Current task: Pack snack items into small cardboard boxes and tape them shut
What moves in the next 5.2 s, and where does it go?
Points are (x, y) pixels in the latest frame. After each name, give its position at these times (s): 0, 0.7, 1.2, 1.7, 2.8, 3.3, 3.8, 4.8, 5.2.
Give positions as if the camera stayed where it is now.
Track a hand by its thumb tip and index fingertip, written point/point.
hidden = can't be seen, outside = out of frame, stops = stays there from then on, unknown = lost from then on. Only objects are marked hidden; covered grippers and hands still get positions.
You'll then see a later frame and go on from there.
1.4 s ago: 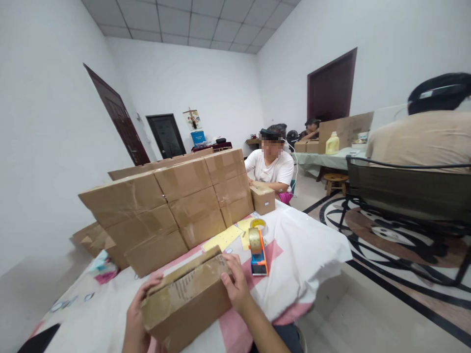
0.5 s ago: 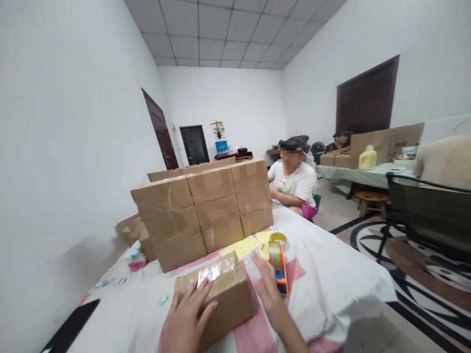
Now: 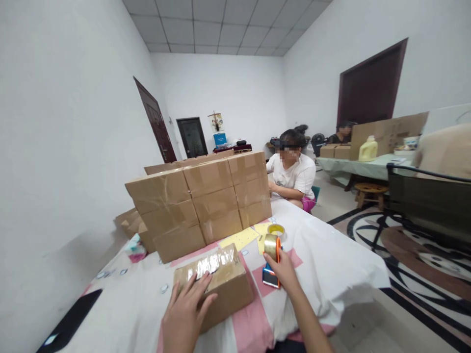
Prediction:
taped small cardboard box: (213, 284) (213, 283) (214, 284) (213, 284) (211, 295) stops
orange and blue tape dispenser: (272, 260) (275, 262) (275, 265) (276, 270) (274, 280) (277, 279) (278, 282) (274, 300) (274, 299)
left hand: (210, 293)/(212, 276) (212, 296)/(211, 277) (212, 295)/(209, 278) (212, 294)/(209, 277) (278, 285)/(280, 296) (284, 307)/(285, 319) (277, 309)/(277, 323) (268, 329)/(269, 340) (270, 332)/(272, 346)
right hand: (266, 254)/(268, 254) (271, 254)/(276, 255) (268, 255)/(272, 251) (279, 252)/(274, 257) (278, 261)/(273, 267) (285, 253)/(282, 262) (294, 257)/(284, 262) (272, 280)/(276, 277) (274, 280)/(278, 275)

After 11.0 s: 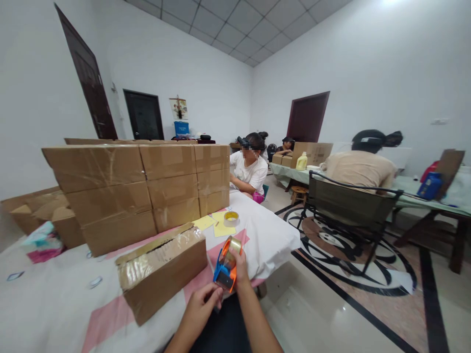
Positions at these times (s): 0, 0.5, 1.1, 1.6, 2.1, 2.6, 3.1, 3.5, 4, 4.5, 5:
orange and blue tape dispenser: (227, 265) (228, 264) (228, 264) (230, 264) (238, 257) (244, 256) (246, 263) (242, 273) (234, 249) (229, 236) (230, 232)
left hand: (222, 287)/(221, 303) (222, 287)/(222, 302) (223, 287)/(221, 302) (229, 284)/(223, 301) (228, 292)/(228, 307) (231, 313)/(232, 330) (227, 326)/(231, 338) (225, 324)/(229, 343) (223, 303)/(228, 314) (194, 281)/(189, 266) (188, 288)/(190, 278)
right hand: (229, 247)/(231, 248) (229, 247)/(230, 249) (230, 247)/(231, 247) (233, 246)/(230, 250) (238, 244)/(238, 242) (244, 244)/(243, 239) (248, 248)/(247, 241) (248, 248)/(245, 244) unknown

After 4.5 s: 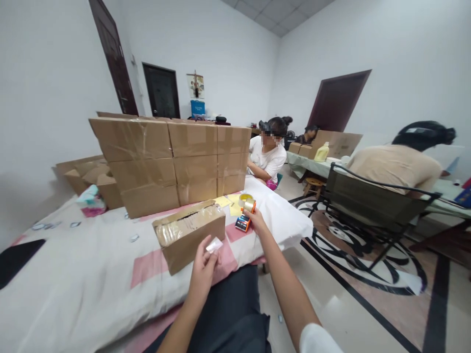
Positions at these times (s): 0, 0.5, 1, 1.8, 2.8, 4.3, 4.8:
taped small cardboard box: (190, 235) (190, 235) (190, 235) (190, 235) (190, 233) (193, 221) (196, 223)
strip of clear tape: (214, 245) (213, 251) (206, 257) (201, 251) (183, 219) hidden hidden
left hand: (219, 248)/(212, 237) (213, 253)/(213, 246) (208, 256)/(209, 247) (204, 258)/(196, 232) (185, 241)/(172, 211) (186, 236)/(192, 225) (183, 240)/(192, 228)
right hand: (245, 208)/(248, 208) (209, 244)/(207, 244) (205, 248)/(200, 246) (204, 249)/(206, 242) (189, 214)/(189, 206) (240, 183)/(242, 185) (246, 193)/(245, 193)

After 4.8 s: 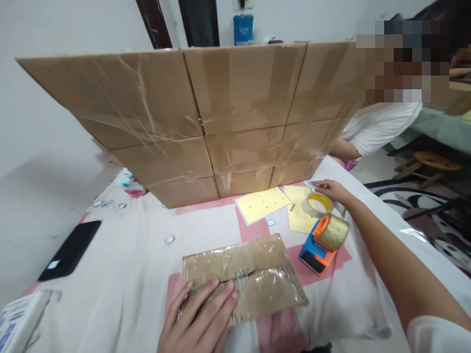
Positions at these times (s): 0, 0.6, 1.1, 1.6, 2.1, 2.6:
taped small cardboard box: (243, 279) (215, 267) (213, 264) (220, 269) (222, 275) (213, 287)
small blue-edged white label: (312, 184) (294, 211) (256, 269) (264, 264) (266, 265) (259, 278)
left hand: (222, 314)/(236, 296) (181, 292)/(191, 273) (177, 296)/(175, 277) (180, 295)/(189, 278) (181, 296)/(192, 279) (235, 332)/(229, 291)
right hand: (316, 188)/(313, 186) (322, 217)/(322, 220) (257, 265)/(261, 265) (263, 263)/(266, 263) (263, 265)/(263, 243) (255, 277)/(249, 242)

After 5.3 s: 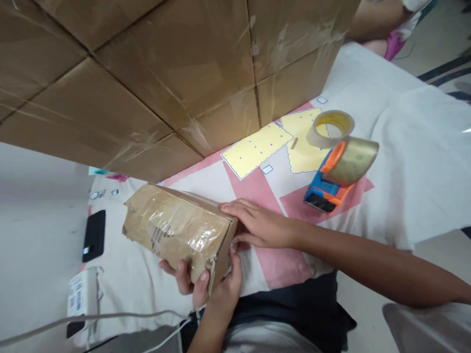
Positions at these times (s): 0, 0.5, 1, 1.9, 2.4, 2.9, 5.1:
taped small cardboard box: (183, 235) (185, 230) (230, 158) (382, 70) (387, 61) stops
teal and pink snack packet: (107, 174) (107, 174) (107, 174) (107, 174) (107, 174) (74, 181) (189, 170)
open small cardboard box: hidden hidden hidden hidden hidden (82, 145) (219, 224)
left hand: (239, 254)/(233, 244) (227, 243)/(213, 270) (289, 214)/(348, 291) (447, 104)/(451, 61) (373, 239)/(395, 232) (86, 187)/(66, 191) (155, 178)/(160, 172)
right hand: (232, 241)/(217, 211) (231, 245)/(219, 209) (340, 217)/(399, 150) (462, 133)/outside outside (175, 172)/(182, 171) (221, 294)/(225, 302)

